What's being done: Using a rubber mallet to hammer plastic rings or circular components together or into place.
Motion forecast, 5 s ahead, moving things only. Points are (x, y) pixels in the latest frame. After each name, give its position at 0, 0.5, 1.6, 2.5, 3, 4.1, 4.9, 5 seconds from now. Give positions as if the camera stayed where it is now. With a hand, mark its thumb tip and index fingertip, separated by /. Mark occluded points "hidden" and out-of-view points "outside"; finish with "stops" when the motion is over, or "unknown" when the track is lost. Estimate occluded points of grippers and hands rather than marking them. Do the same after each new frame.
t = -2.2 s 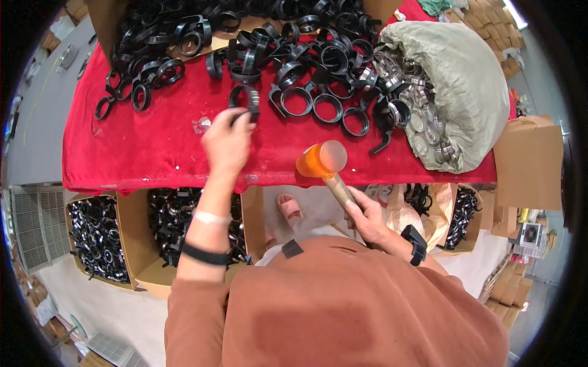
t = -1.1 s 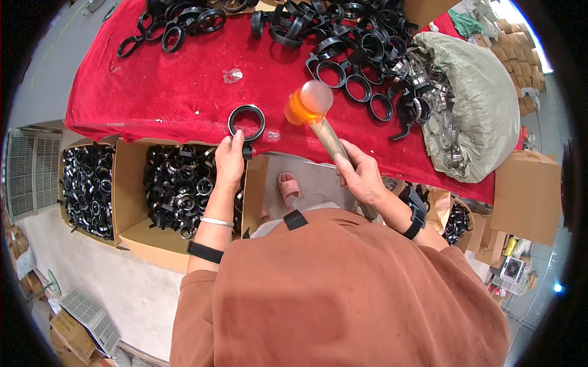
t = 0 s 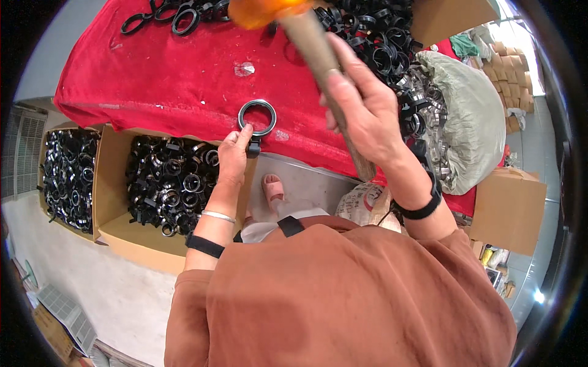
orange rubber mallet with wooden handle: (301, 29) (295, 47) (303, 138) (353, 164) (363, 178) (330, 101) (338, 156) (326, 162)
black plastic ring with metal insert: (343, 82) (343, 82) (343, 82) (343, 82) (340, 84) (281, 142) (262, 119) (263, 118)
left hand: (248, 125)/(251, 140) (250, 127)/(251, 138) (248, 128)/(247, 137) (213, 125)/(206, 128) (336, 98)/(335, 92) (282, 147)/(287, 155) (251, 127)/(254, 141) (251, 127)/(255, 141)
right hand: (325, 88)/(324, 53) (324, 95)/(320, 66) (318, 169)/(321, 144) (361, 192)/(361, 174) (371, 204)/(373, 190) (324, 139)/(325, 137) (344, 187)/(350, 154) (338, 188)/(341, 157)

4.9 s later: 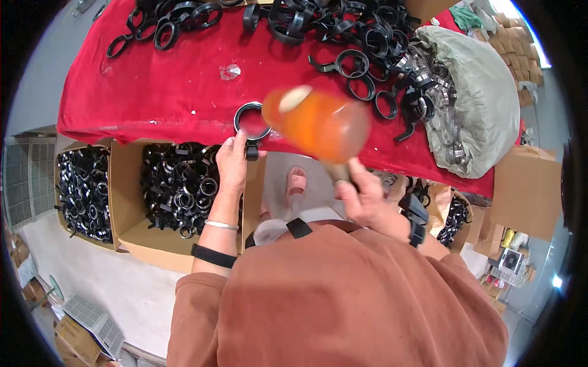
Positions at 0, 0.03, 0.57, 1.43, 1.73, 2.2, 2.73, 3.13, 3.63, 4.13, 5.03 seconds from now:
orange rubber mallet with wooden handle: (328, 151) (318, 158) (247, 109) (245, 77) (267, 81) (328, 97) (343, 160) (389, 180) (422, 180) (428, 117) (378, 38)
black plastic ring with metal insert: (253, 121) (253, 120) (256, 121) (255, 122) (256, 121) (253, 119) (173, 177) hidden hidden hidden hidden
black plastic ring with metal insert: (414, 107) (414, 107) (414, 107) (414, 107) (414, 107) (414, 107) (414, 107) (414, 107) (409, 107) (382, 105) (269, 17)
black plastic ring with metal insert: (386, 105) (386, 105) (386, 105) (386, 105) (386, 105) (386, 105) (386, 105) (386, 105) (386, 105) (386, 105) (364, 58)
left hand: (242, 131)/(248, 143) (242, 131)/(249, 143) (241, 126)/(249, 136) (242, 131)/(247, 141) (240, 131)/(245, 142) (238, 128)/(243, 140) (150, 184)/(159, 183) (340, 138)/(344, 134) (412, 139)/(400, 124) (366, 122)/(369, 110) (283, 43)/(275, 41)
right hand: (339, 183)/(340, 148) (334, 184)/(333, 152) (278, 129)/(271, 96) (287, 109)/(277, 72) (302, 114)/(291, 84) (344, 142)/(342, 110) (356, 191)/(357, 166) (386, 206)/(390, 192) (414, 199)/(416, 190) (419, 130)/(420, 126) (367, 65)/(373, 55)

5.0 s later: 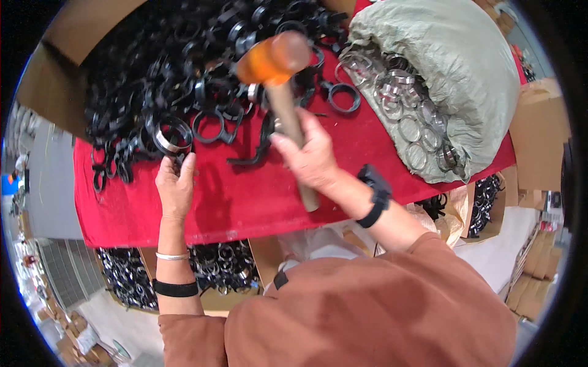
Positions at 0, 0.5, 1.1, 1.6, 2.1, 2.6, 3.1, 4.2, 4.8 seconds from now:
orange rubber mallet with wooden handle: (279, 92) (279, 196) (316, 155) (320, 196) (266, 209) (343, 203) (285, 211) (270, 183) (271, 183)
black plastic ring with metal insert: (173, 136) (222, 227) (256, 219) (287, 216) (288, 214) (286, 211) stops
black plastic ring with metal insert: (272, 128) (276, 148) (288, 122) (294, 132) stops
left hand: (192, 158)/(188, 157) (233, 245)/(237, 237) (255, 232)/(267, 237) (279, 227)/(289, 231) (281, 226)/(290, 229) (282, 223)/(291, 225) (280, 224)/(287, 225) (325, 314)/(328, 313) (268, 290)/(269, 286)
right hand: (275, 139)/(286, 113) (299, 233)/(296, 205) (328, 192)/(334, 171) (347, 228)/(340, 200) (317, 230)/(296, 201) (361, 228)/(346, 205) (330, 235)/(311, 207) (293, 210)/(294, 187) (294, 210)/(296, 185)

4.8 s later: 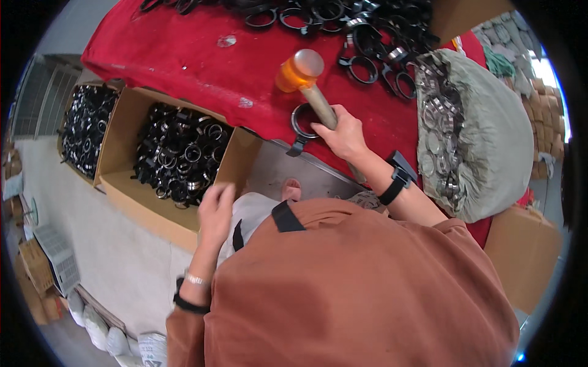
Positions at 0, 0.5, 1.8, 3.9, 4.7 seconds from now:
orange rubber mallet with wooden handle: (311, 91) (333, 99) (323, 96) (386, 171) (349, 152)
black plastic ring with metal insert: (363, 70) (363, 70) (363, 70) (340, 114) (312, 122)
left hand: (229, 192)/(230, 192) (296, 128)/(300, 142) (299, 126)/(297, 139) (309, 117)/(302, 125) (294, 139)/(294, 154)
right hand: (314, 125)/(327, 110) (340, 135)/(344, 123) (339, 135)/(352, 104) (377, 206)/(386, 190) (357, 192)/(367, 164)

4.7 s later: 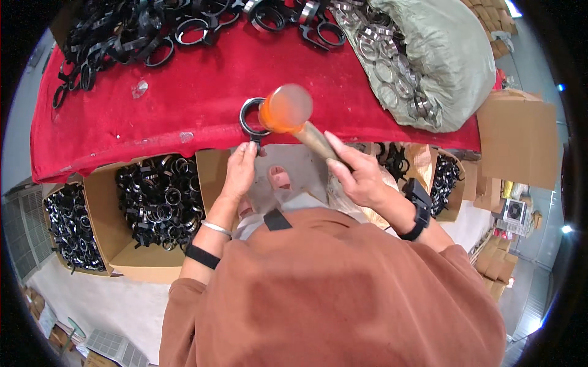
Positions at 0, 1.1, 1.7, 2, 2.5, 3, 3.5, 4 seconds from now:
orange rubber mallet with wooden handle: (303, 130) (299, 55) (295, 64) (297, 73) (331, 126) (317, 145) (332, 137) (337, 137)
black plastic ring with metal insert: (257, 117) (258, 117) (261, 116) (260, 117) (259, 116) (257, 115) (157, 177) hidden
left hand: (249, 141)/(257, 153) (247, 128)/(263, 144) (247, 127)/(260, 142) (245, 129)/(257, 143) (242, 129)/(257, 142) (244, 128)/(258, 140) (148, 197)/(163, 196) (242, 75)/(233, 68)
right hand: (330, 163)/(326, 132) (326, 109)/(321, 78) (313, 110)/(312, 81) (322, 115)/(319, 91) (340, 166)/(344, 135) (328, 176)/(328, 147) (344, 167)/(343, 148) (351, 164)/(348, 152)

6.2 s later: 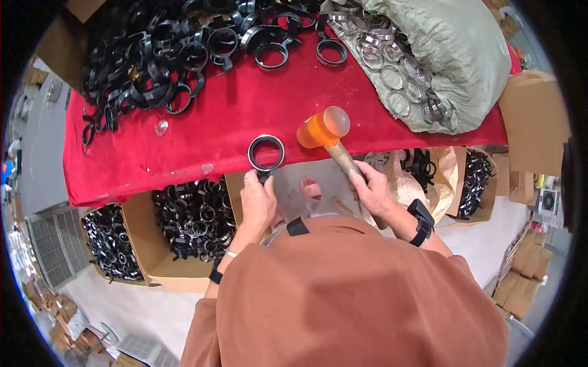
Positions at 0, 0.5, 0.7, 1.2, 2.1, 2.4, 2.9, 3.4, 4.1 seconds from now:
orange rubber mallet with wooden handle: (334, 148) (324, 153) (322, 155) (326, 149) (320, 161) (310, 149) (252, 118) (255, 101) (273, 135)
left hand: (271, 179)/(258, 171) (272, 157)/(273, 170) (272, 157)/(280, 168) (270, 156)/(279, 165) (262, 158)/(267, 170) (262, 159)/(267, 171) (261, 159)/(266, 171) stops
right hand: (352, 177)/(350, 167) (337, 185)/(337, 179) (332, 184)/(334, 180) (338, 174)/(338, 172) (332, 181)/(329, 165) (325, 175)/(325, 156) (282, 139)/(277, 116) (290, 134)/(278, 99) (298, 141)/(291, 113)

